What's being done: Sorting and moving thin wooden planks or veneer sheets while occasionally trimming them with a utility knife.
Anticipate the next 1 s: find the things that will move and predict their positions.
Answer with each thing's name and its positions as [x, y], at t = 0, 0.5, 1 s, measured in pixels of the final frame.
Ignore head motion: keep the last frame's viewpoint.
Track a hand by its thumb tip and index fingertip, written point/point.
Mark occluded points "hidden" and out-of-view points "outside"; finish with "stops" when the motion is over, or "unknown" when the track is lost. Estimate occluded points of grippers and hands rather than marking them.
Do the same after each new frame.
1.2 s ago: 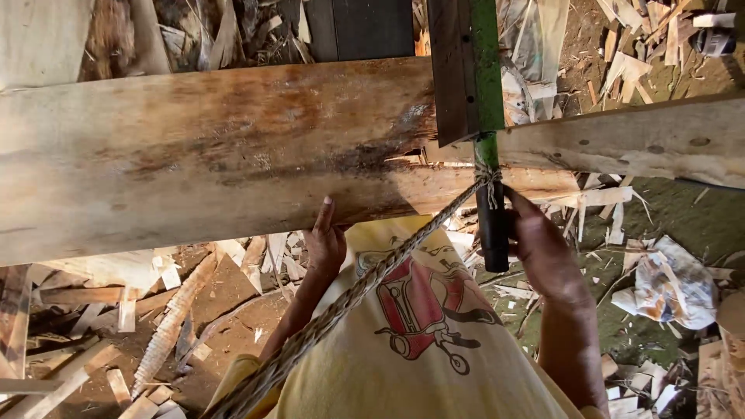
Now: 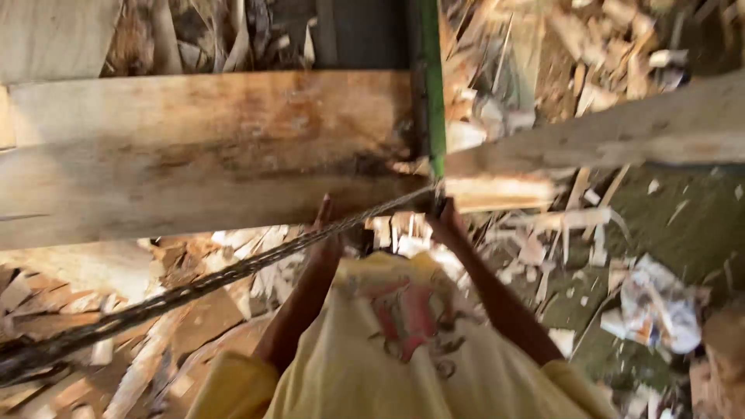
long wooden veneer sheet: [244, 155] [187, 181] [198, 126]
green cutter blade lever with black handle: [432, 99] [408, 96] [408, 96]
left hand: [338, 217]/[329, 200] [311, 235]/[312, 228] [247, 184]/[255, 168]
right hand: [427, 221]/[444, 215] [481, 230]/[486, 200] [430, 250]/[427, 241]

